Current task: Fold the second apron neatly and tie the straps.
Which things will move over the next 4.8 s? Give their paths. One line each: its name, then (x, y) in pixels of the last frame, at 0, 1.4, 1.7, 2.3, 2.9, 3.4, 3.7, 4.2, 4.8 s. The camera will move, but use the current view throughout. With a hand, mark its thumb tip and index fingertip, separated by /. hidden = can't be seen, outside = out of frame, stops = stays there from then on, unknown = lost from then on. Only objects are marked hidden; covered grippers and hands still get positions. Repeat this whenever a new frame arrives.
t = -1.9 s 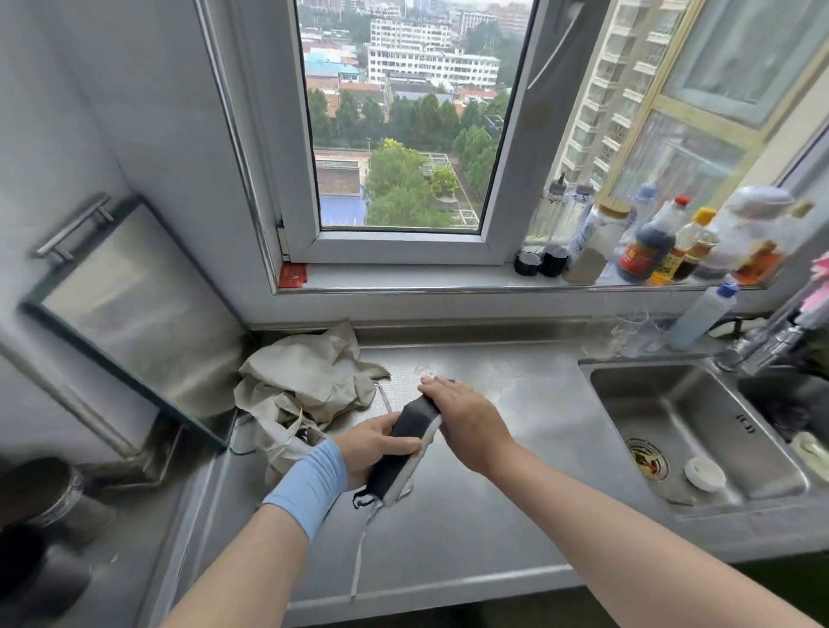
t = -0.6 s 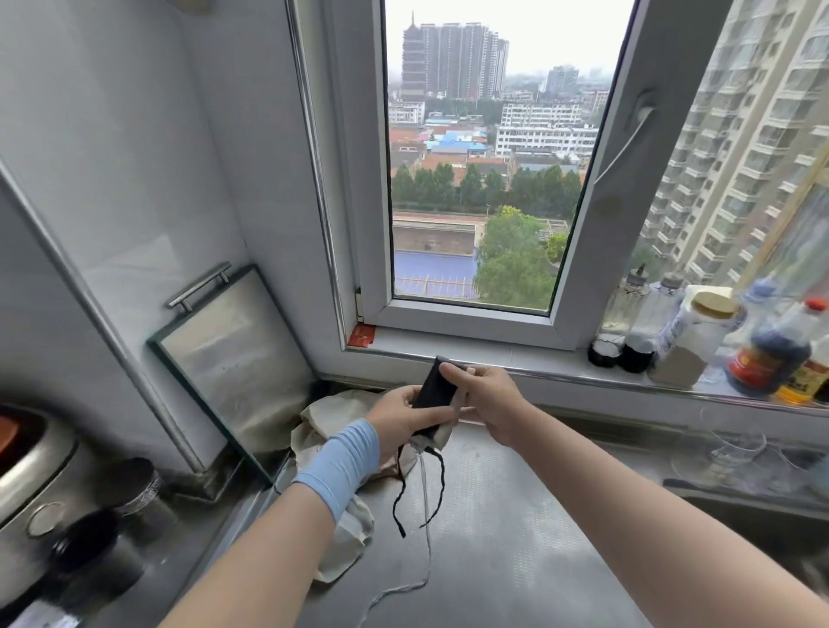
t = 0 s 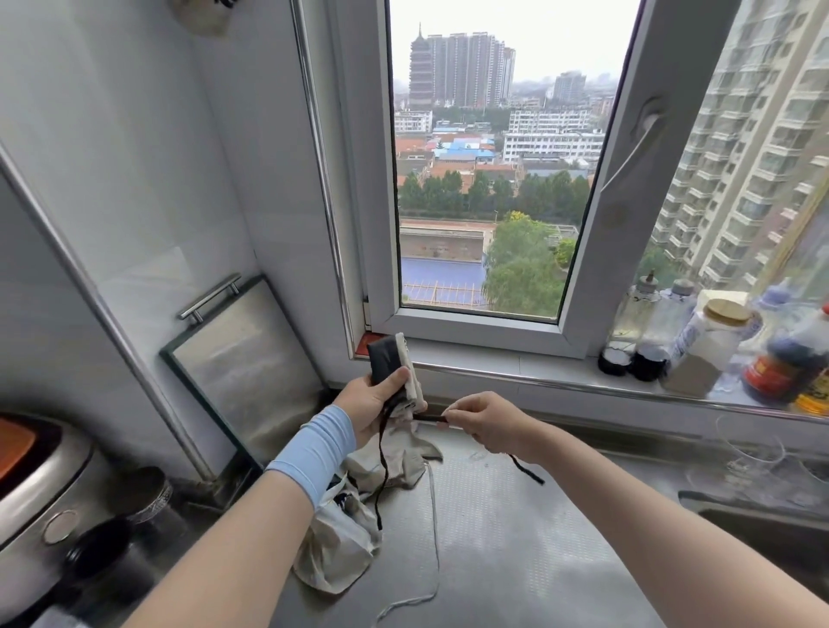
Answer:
black and white folded apron: (394, 374) (441, 416) (453, 482) (442, 477) (483, 486) (491, 587) (513, 627) outside outside
left hand: (407, 370)/(409, 385) (424, 392)/(443, 407) (453, 455)/(460, 467) (426, 451)/(434, 438) (466, 477)/(477, 462) (485, 573)/(491, 580) (504, 592)/(505, 619) (524, 598)/(527, 615) (516, 621)/(514, 596)
right hand: (446, 414)/(442, 429) (434, 484)/(418, 481) (475, 450)/(477, 463) (450, 434)/(450, 437) (507, 479)/(484, 489) (498, 571)/(487, 552) (513, 591)/(510, 581) (541, 607)/(540, 609) (523, 609)/(523, 613)

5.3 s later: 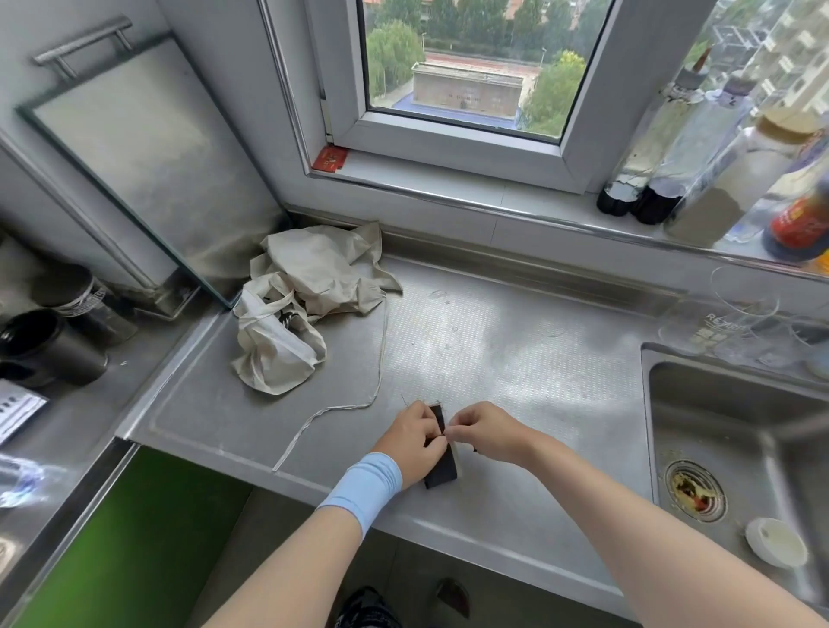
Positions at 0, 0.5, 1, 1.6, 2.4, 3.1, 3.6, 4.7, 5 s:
black and white folded apron: (439, 448) (433, 451) (427, 452) (429, 451) (440, 455) (427, 464) (426, 464) (419, 464) (418, 464)
left hand: (443, 438)/(434, 448) (405, 430)/(423, 416) (409, 449)/(397, 477) (422, 438)/(412, 458) (436, 437)/(438, 447) (431, 427)/(434, 438) (434, 436)/(434, 444) (415, 437)/(420, 435) (412, 436)/(417, 438)
right hand: (447, 433)/(452, 445) (434, 426)/(439, 436) (449, 425)/(454, 431) (437, 430)/(444, 435) (447, 443)/(452, 446) (432, 435)/(440, 443) (434, 433)/(436, 441) (427, 446)/(427, 433) (422, 455)/(429, 449)

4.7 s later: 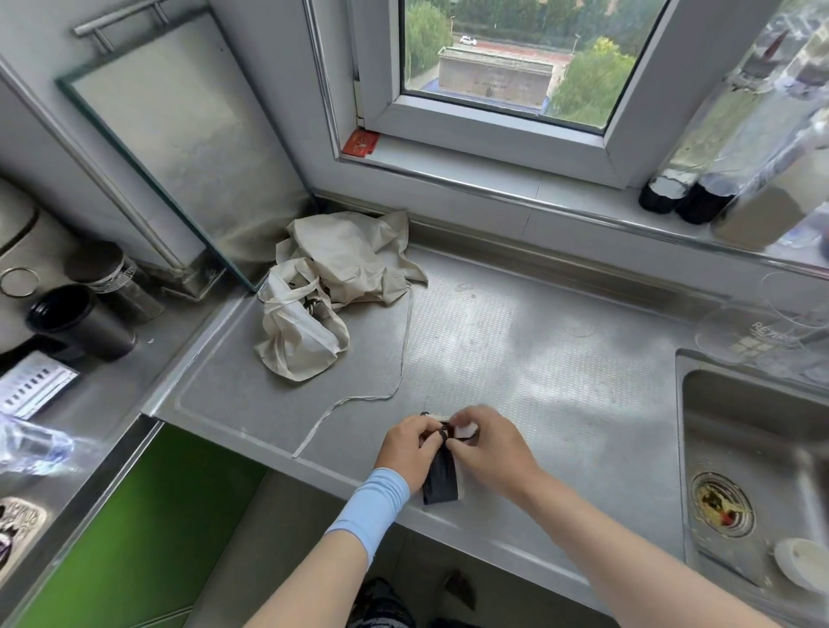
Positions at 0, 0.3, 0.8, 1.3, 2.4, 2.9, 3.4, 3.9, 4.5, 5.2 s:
black and white folded apron: (440, 461) (439, 460) (438, 459) (441, 459) (445, 450) (446, 451) (449, 451) (446, 451) (442, 439) (388, 317)
left hand: (437, 433)/(442, 431) (434, 432)/(439, 434) (431, 434)/(439, 442) (435, 438)/(437, 441) (423, 434)/(430, 440) (417, 437)/(426, 445) (438, 440)/(428, 455) (430, 439)/(429, 457) (439, 458)/(429, 413) (381, 347)/(383, 303)
right hand: (449, 443)/(450, 430) (444, 451)/(451, 446) (445, 436)/(443, 440) (444, 449)/(446, 447) (459, 436)/(461, 444) (469, 430)/(467, 441) (456, 430)/(460, 434) (460, 438)/(468, 449) (470, 436)/(445, 406) (404, 348)/(387, 302)

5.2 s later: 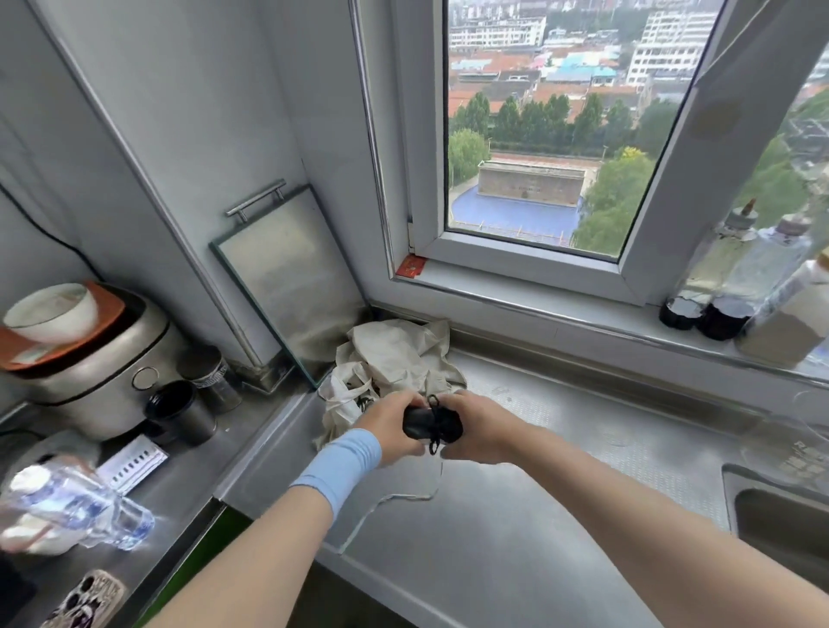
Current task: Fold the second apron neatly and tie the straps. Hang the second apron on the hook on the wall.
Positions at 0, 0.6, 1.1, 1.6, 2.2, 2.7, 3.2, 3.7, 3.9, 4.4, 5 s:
black and white folded apron: (431, 423) (346, 201) outside outside outside outside outside outside outside outside outside
left hand: (425, 450)/(428, 410) (320, 192)/(331, 180) outside outside outside outside outside outside outside outside (353, 345)/(362, 331)
right hand: (445, 452)/(431, 409) (343, 185)/(339, 179) outside outside outside outside outside outside outside (282, 1)/(279, 16) (375, 359)/(376, 356)

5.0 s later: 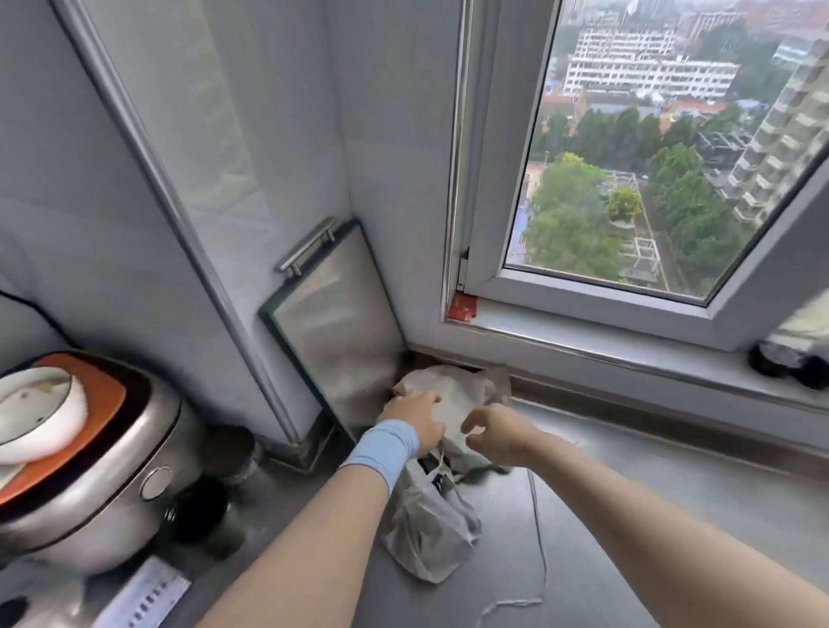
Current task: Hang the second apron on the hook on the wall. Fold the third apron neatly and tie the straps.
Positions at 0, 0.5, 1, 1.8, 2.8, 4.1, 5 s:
beige apron with utensil print: (440, 460) (437, 458) (437, 456) (569, 472) outside (682, 577) (582, 585)
left hand: (440, 422)/(439, 398) (388, 466)/(416, 462) (396, 444)/(411, 418) (533, 389)/(529, 409) (576, 411)/(716, 205) (567, 355)/(554, 317) (545, 569)/(514, 526)
right hand: (469, 439)/(463, 430) (441, 439)/(443, 427) (459, 437)/(474, 452) (555, 390)/(586, 327) outside (801, 381)/(744, 358) (600, 565)/(595, 517)

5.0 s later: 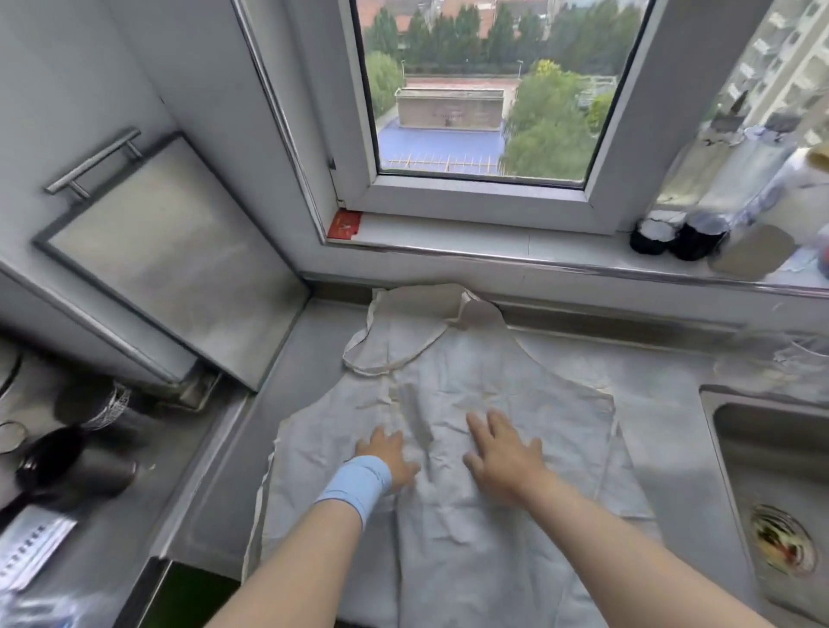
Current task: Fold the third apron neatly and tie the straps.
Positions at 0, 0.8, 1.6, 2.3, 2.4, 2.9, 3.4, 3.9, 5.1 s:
beige apron with utensil print: (447, 473) (451, 494) (456, 448) (447, 448) (450, 460) (455, 472) (442, 470) (450, 471) (459, 453)
left hand: (416, 464)/(396, 431) (397, 525)/(391, 469) (406, 356)/(413, 337) (456, 384)/(451, 384) (467, 409)/(461, 409) (411, 376)/(422, 368) (399, 396)/(374, 385) (424, 407)/(407, 365) (311, 446)/(311, 422)
right hand: (469, 453)/(473, 412) (446, 509)/(458, 462) (451, 357)/(435, 334) (465, 371)/(457, 359) (461, 401)/(451, 387) (506, 425)/(485, 438) (484, 408)/(464, 368) (484, 391)/(491, 356) (408, 417)/(406, 381)

